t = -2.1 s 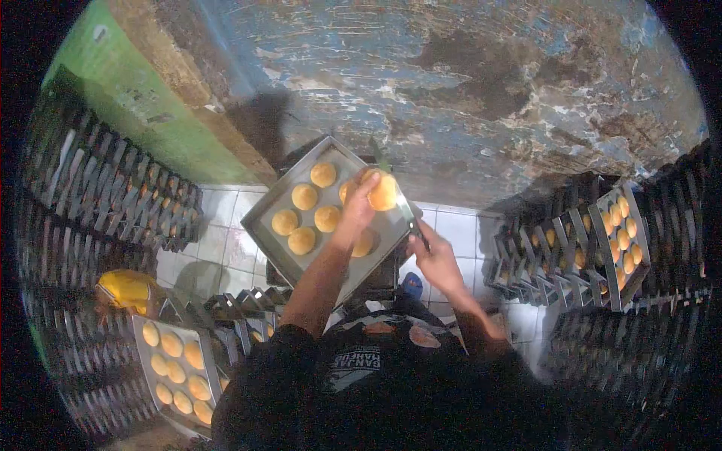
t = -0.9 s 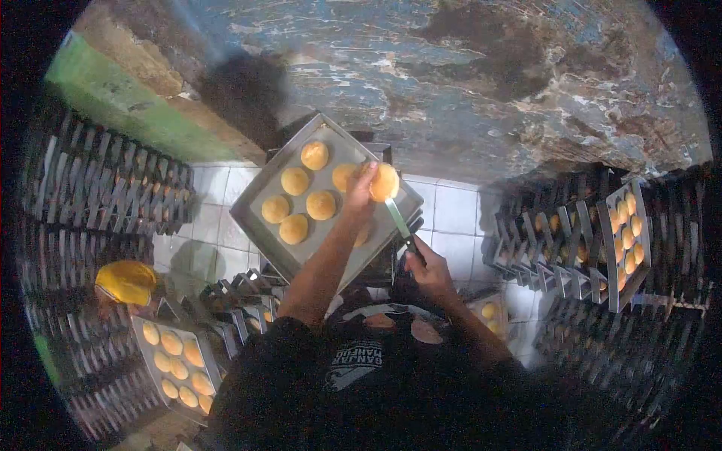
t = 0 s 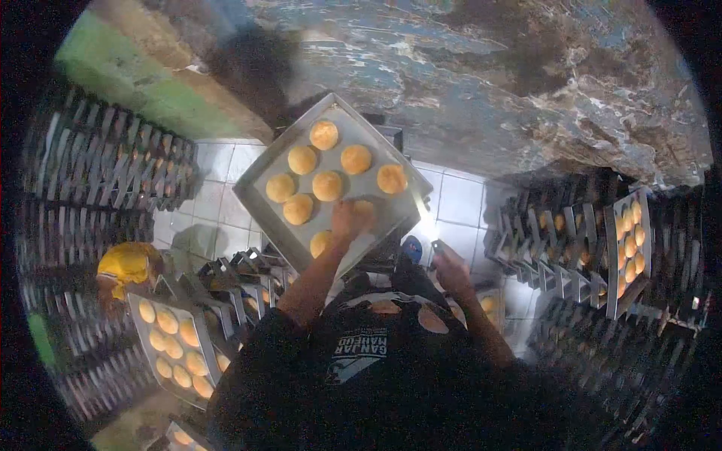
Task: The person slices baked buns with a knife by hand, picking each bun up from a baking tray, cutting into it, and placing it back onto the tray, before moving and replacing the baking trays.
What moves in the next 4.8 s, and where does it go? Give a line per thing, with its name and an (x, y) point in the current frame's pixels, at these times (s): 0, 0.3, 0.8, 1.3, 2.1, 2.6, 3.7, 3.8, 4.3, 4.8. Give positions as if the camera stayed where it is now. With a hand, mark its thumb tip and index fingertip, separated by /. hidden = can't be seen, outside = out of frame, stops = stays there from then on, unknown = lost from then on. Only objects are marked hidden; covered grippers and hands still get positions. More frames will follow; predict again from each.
long knife with black handle: (426, 221) (399, 211) (381, 211) (391, 210) (399, 209) (398, 214) (384, 217) (385, 220) (388, 242) (411, 239)
round golden bun: (362, 214) (362, 217) (340, 183) (360, 184) (377, 205) (374, 199) (378, 199) (373, 197) (366, 204) (365, 222)
left hand: (368, 213)/(355, 201) (371, 217)/(360, 204) (318, 161)/(337, 154) (338, 162)/(357, 157) (372, 179)/(381, 175) (374, 177)/(368, 163) (369, 184)/(379, 178) (363, 180)/(373, 175) (358, 190)/(362, 185) (328, 239)/(315, 229)
right hand: (437, 263)/(435, 251) (407, 242)/(406, 225) (390, 248)/(393, 220) (400, 252)/(405, 230) (404, 246)/(408, 223) (405, 242)/(406, 221) (394, 247)/(397, 226) (393, 253)/(397, 235) (415, 283)/(415, 267) (427, 279)/(427, 267)

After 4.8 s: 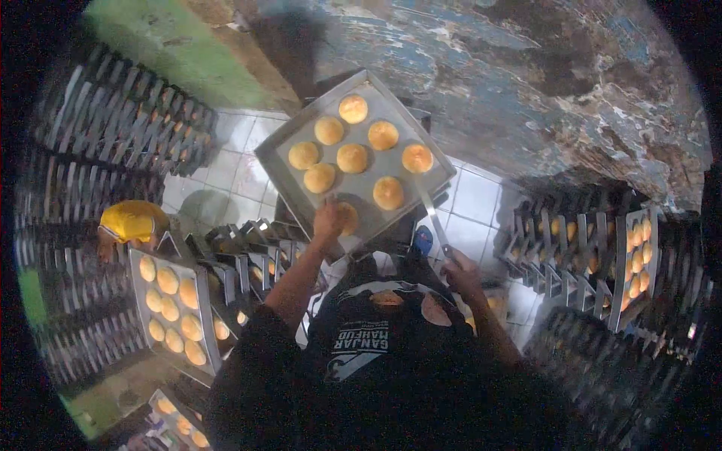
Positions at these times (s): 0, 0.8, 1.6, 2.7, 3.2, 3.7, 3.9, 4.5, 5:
long knife with black handle: (433, 216) (377, 186) (383, 188) (395, 239) (383, 235) (367, 229) (368, 239) (378, 261) (398, 248)
round golden bun: (344, 218) (337, 168) (360, 188) (356, 205) (360, 206) (361, 196) (352, 193) (346, 210) (354, 225)
left hand: (347, 211)/(334, 200) (314, 147)/(334, 141) (354, 157)/(368, 155) (343, 174)/(355, 167) (348, 183)/(360, 175) (336, 178)/(356, 171) (324, 175)/(349, 168) (326, 198)/(338, 196) (325, 172)/(317, 177)
right hand: (445, 259)/(445, 248) (391, 222)/(391, 204) (394, 219)/(392, 196) (413, 281)/(409, 261) (395, 271)/(395, 253) (371, 251)/(372, 231) (374, 266)/(376, 246) (406, 309)/(404, 301) (414, 302)/(415, 304)

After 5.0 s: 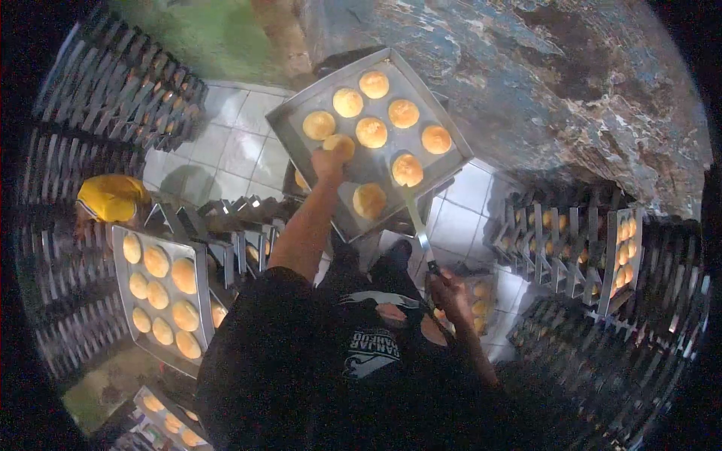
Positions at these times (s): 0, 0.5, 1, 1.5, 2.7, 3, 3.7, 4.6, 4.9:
long knife with black handle: (417, 225) (420, 190) (429, 203) (428, 187) (424, 196) (419, 194) (420, 214) (411, 230) (410, 219)
round golden bun: (340, 148) (365, 147) (382, 154) (395, 155) (403, 171) (407, 173) (402, 172) (335, 174) (335, 174)
left hand: (345, 143)/(332, 149) (350, 137)/(363, 131) (361, 130)/(385, 123) (375, 133)/(393, 128) (392, 150)/(404, 144) (398, 160)/(408, 150) (384, 148)/(400, 147) (315, 137)/(312, 140) (319, 120)/(308, 118)
right hand: (434, 280)/(433, 282) (429, 238)/(423, 225) (435, 248)/(434, 226) (438, 236)/(434, 219) (430, 232)/(428, 213) (424, 231)/(423, 211) (431, 249)/(429, 232) (435, 275)/(432, 269) (432, 270)/(427, 267)

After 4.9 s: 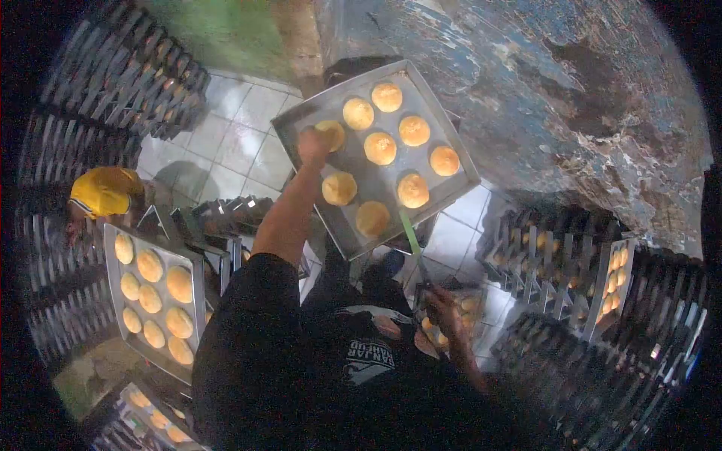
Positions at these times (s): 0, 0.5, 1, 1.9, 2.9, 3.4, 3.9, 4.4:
long knife with black handle: (413, 242) (424, 190) (433, 224) (444, 241) (446, 253) (451, 256) (434, 240) (370, 198)
round golden bun: (328, 135) (361, 133) (389, 165) (408, 203) (421, 215) (435, 226) (424, 211) (360, 165)
left hand: (328, 130)/(315, 126) (341, 119)/(361, 116) (363, 142)/(389, 137) (406, 178)/(412, 171) (420, 191)/(428, 184) (445, 211)/(441, 197) (406, 186)/(416, 185) (324, 143)/(350, 139)
right hand: (431, 296)/(426, 291) (430, 246)/(425, 239) (443, 272)/(441, 245) (453, 284)/(448, 265) (456, 288)/(448, 270) (461, 289)/(455, 277) (444, 266)/(438, 266) (388, 229)/(385, 225)

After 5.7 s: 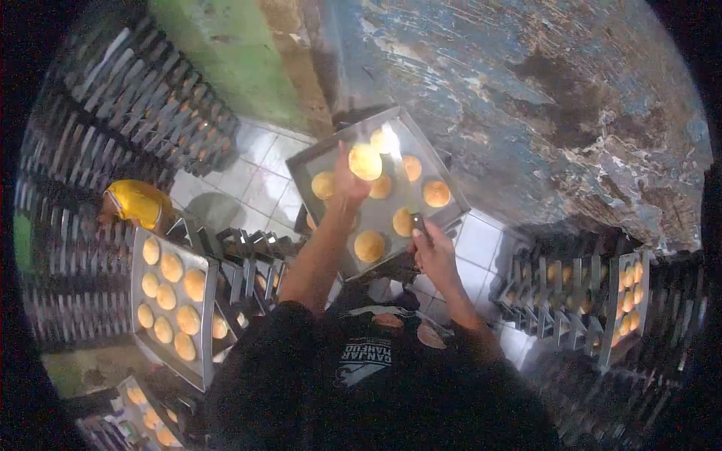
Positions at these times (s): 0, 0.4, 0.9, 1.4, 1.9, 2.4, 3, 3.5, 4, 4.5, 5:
long knife with black handle: (407, 197) (424, 217) (444, 226) (433, 222) (433, 229) (427, 223) (407, 220) (376, 210) (417, 241) (431, 220) (434, 232)
round golden bun: (365, 161) (390, 171) (412, 186) (401, 182) (405, 193) (413, 203) (388, 187) (360, 175) (344, 158) stops
round golden bun: (380, 186) (380, 186) (380, 186) (380, 186) (380, 186) (380, 186) (380, 186) (380, 186) (380, 182) (394, 196) (405, 193)
left hand: (340, 142)/(363, 141) (366, 150)/(393, 146) (395, 159)/(417, 161) (386, 151)/(408, 156) (403, 165)/(412, 169) (416, 179)/(422, 183) (385, 160)/(394, 165) (351, 148)/(359, 153) (384, 181)/(376, 169) (394, 184)/(396, 183) (383, 163)/(401, 164)
right hand: (416, 233)/(415, 219) (435, 264)/(438, 241) (446, 256)/(452, 234) (443, 263)/(446, 241) (442, 268)/(443, 250) (435, 251)/(434, 234) (418, 250)/(418, 232) (388, 239)/(389, 232) (417, 287)/(420, 289) (434, 259)/(431, 248) (440, 274)/(438, 257)

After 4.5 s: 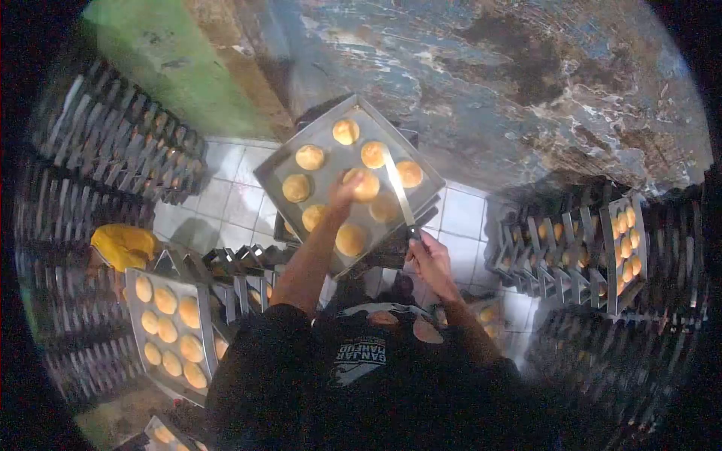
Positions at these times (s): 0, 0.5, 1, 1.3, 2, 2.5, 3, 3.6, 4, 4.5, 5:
long knife with black handle: (403, 202) (407, 214) (408, 218) (399, 215) (392, 208) (389, 208) (385, 220) (360, 197) (345, 195) (402, 224) (427, 219)
round golden bun: (362, 185) (368, 180) (372, 184) (366, 190) (369, 189) (363, 185) (357, 186) (354, 182) (341, 178) (338, 184) (338, 184)
round golden bun: (373, 154) (373, 154) (373, 154) (373, 154) (373, 154) (373, 154) (373, 154) (373, 154) (373, 154) (373, 154) (386, 163)
left hand: (360, 173)/(363, 172) (342, 155)/(361, 152) (359, 159)/(372, 155) (354, 158)/(366, 157) (354, 164)/(365, 165) (346, 161)/(357, 162) (336, 162)/(354, 164) (325, 168)/(351, 166) (313, 168)/(336, 166) (356, 150)/(352, 150) (396, 160)/(388, 152)
right hand: (413, 241)/(409, 231) (421, 255)/(417, 238) (422, 254)/(417, 238) (413, 249)/(410, 234) (400, 241)/(399, 226) (400, 239)/(398, 226) (397, 248)/(398, 235) (374, 223)/(375, 210) (357, 218)/(360, 211) (408, 269)/(405, 273) (432, 266)/(430, 266)

